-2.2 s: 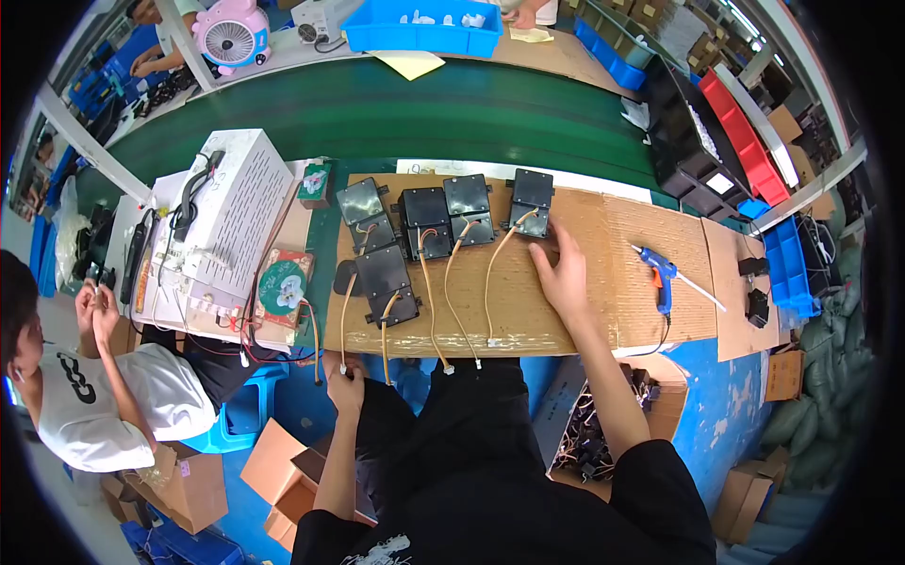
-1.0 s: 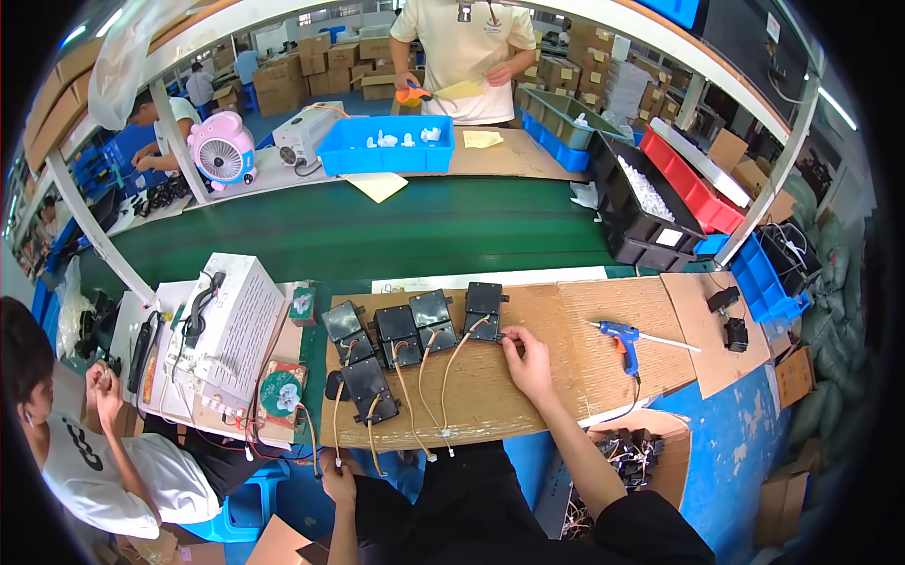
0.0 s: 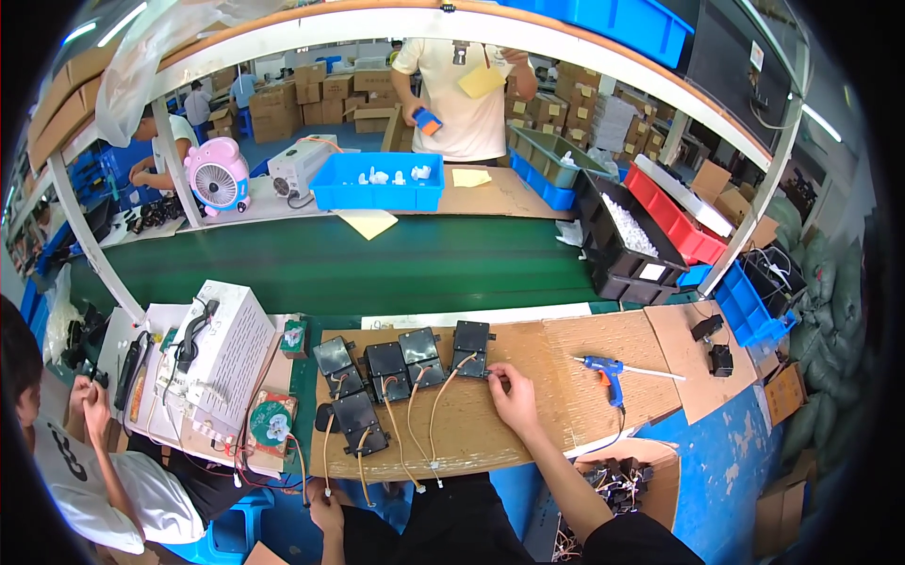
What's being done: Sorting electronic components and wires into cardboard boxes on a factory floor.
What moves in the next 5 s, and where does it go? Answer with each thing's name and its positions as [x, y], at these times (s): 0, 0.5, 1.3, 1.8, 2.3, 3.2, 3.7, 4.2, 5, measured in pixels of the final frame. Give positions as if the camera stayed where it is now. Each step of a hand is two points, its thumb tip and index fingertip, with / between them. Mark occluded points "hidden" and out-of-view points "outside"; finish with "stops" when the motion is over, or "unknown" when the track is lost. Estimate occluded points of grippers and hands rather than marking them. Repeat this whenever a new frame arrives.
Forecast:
black electronic module with orange wire: [470, 349] [470, 347] [471, 347] hidden hidden [469, 346] [469, 346] [471, 346] [490, 339]
test cable with black connector: [303, 469] [303, 467] [301, 466] [302, 467] [302, 468] hidden hidden hidden [334, 462]
left hand: [329, 499]/[329, 496] [329, 497]/[329, 495] [329, 497]/[327, 494] [330, 497]/[327, 493] [329, 498]/[328, 493] [331, 478]/[328, 475] [321, 493]/[325, 487] [337, 485]/[330, 475] [333, 488]/[329, 489]

